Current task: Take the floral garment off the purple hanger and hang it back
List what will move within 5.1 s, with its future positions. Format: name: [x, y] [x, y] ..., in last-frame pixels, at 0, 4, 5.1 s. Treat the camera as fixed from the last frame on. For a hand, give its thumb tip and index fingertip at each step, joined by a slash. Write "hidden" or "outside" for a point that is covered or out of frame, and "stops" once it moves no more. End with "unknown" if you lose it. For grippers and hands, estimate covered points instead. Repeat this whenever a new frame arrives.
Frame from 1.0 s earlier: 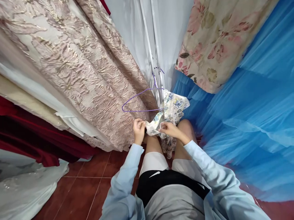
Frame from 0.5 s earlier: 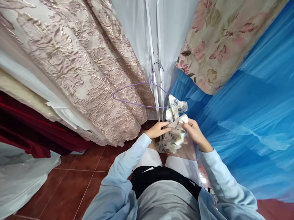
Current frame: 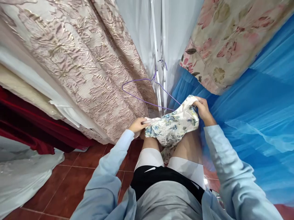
white garment with blue floral print: [174, 125] [160, 117] [165, 116]
right hand: [189, 104]/[190, 106] [163, 129]/[164, 131] [169, 136]/[171, 139]

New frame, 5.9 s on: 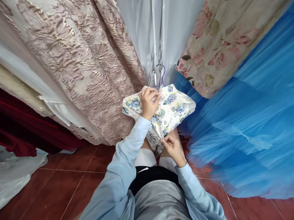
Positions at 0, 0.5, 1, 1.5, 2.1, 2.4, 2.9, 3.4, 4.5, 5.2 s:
white garment with blue floral print: [162, 114] [161, 115] [159, 114] [158, 117] [158, 112] [164, 113] [163, 106] [167, 107] [175, 127] [174, 148]
purple wire hanger: [162, 87] [162, 87] [162, 87] [162, 87] [162, 87] [162, 87] [154, 95] stops
left hand: [161, 94]/[159, 97] [159, 102]/[164, 99] [158, 102]/[162, 101] [161, 96]/[164, 93] [129, 87]/[126, 86] [134, 89]/[137, 93] [131, 99]/[134, 97] [142, 117]/[143, 112] [171, 134]/[170, 134] [155, 142]/[153, 144]
right hand: [161, 140]/[164, 144] [164, 111]/[163, 113] [160, 103]/[162, 104] [160, 104]/[163, 107] [155, 121]/[155, 122] [147, 114]/[145, 108] [154, 112]/[153, 112] [151, 114]/[151, 111] [173, 129]/[167, 126] [189, 135]/[192, 141]

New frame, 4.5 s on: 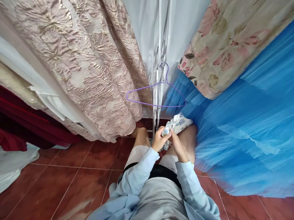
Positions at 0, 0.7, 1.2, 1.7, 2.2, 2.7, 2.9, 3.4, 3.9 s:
white garment with blue floral print: [175, 127] [174, 148] [161, 134] [167, 135] [161, 136] [156, 120] [149, 121] [151, 122] [159, 114]
purple wire hanger: [159, 94] [159, 94] [159, 94] [159, 94] [159, 94] [159, 94] [159, 94] [169, 96] [169, 88]
left hand: [171, 134]/[170, 133] [155, 141]/[152, 143] [134, 120]/[137, 105] [144, 129]/[146, 116] [139, 105]/[140, 105] [135, 102]/[136, 101] [143, 100]/[143, 100] [143, 89]/[143, 88] [144, 91]/[141, 96]
right hand: [172, 129]/[167, 126] [191, 135]/[193, 141] [180, 132]/[183, 138] [187, 127]/[186, 130] [180, 132]/[183, 140] [174, 101]/[173, 102] [163, 102]/[164, 105] [165, 114]/[161, 114] [181, 100]/[179, 102]

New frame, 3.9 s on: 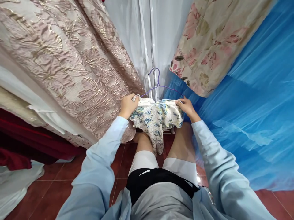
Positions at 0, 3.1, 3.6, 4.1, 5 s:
white garment with blue floral print: [156, 117] [152, 119] [151, 120] [147, 121] [153, 117]
purple wire hanger: [158, 94] hidden [150, 98] stops
right hand: [176, 102]/[175, 104] [166, 142]/[165, 143] [155, 133]/[159, 130] [155, 130]/[156, 133] [158, 134]/[159, 136]

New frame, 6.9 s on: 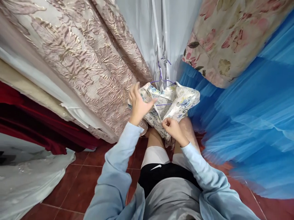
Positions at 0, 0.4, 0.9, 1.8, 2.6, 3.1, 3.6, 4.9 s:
white garment with blue floral print: [165, 109] [167, 108] [175, 121] [179, 120] [167, 114] [157, 109] [160, 106] [156, 127]
purple wire hanger: [163, 90] [161, 93] [151, 88] [151, 88] [151, 88] [151, 88] [153, 82] hidden
left hand: [152, 96]/[139, 83] [133, 98]/[135, 96] [162, 117]/[163, 116] [160, 124]/[156, 129] [137, 109]/[139, 109] [126, 93]/[125, 85] [131, 81]/[132, 78] unknown
right hand: [163, 124]/[164, 127] [162, 126]/[161, 127] [162, 127]/[164, 118] [195, 94]/[197, 96] [177, 93]/[177, 96] [166, 91]/[173, 95] [166, 86]/[167, 88] [150, 164]/[153, 149]

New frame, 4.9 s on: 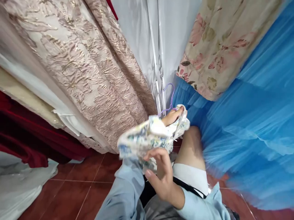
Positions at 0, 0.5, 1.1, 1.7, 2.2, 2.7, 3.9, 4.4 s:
white garment with blue floral print: [152, 136] [158, 126] [161, 120] [164, 117] [165, 115] [163, 118] [154, 116] [162, 119]
right hand: [145, 175]/[149, 159] [155, 178]/[154, 180] [167, 125]/[169, 127] [163, 127]/[165, 134] [165, 95]/[166, 102] [162, 106]/[164, 112] [155, 122]/[155, 123] [170, 117]/[172, 112]

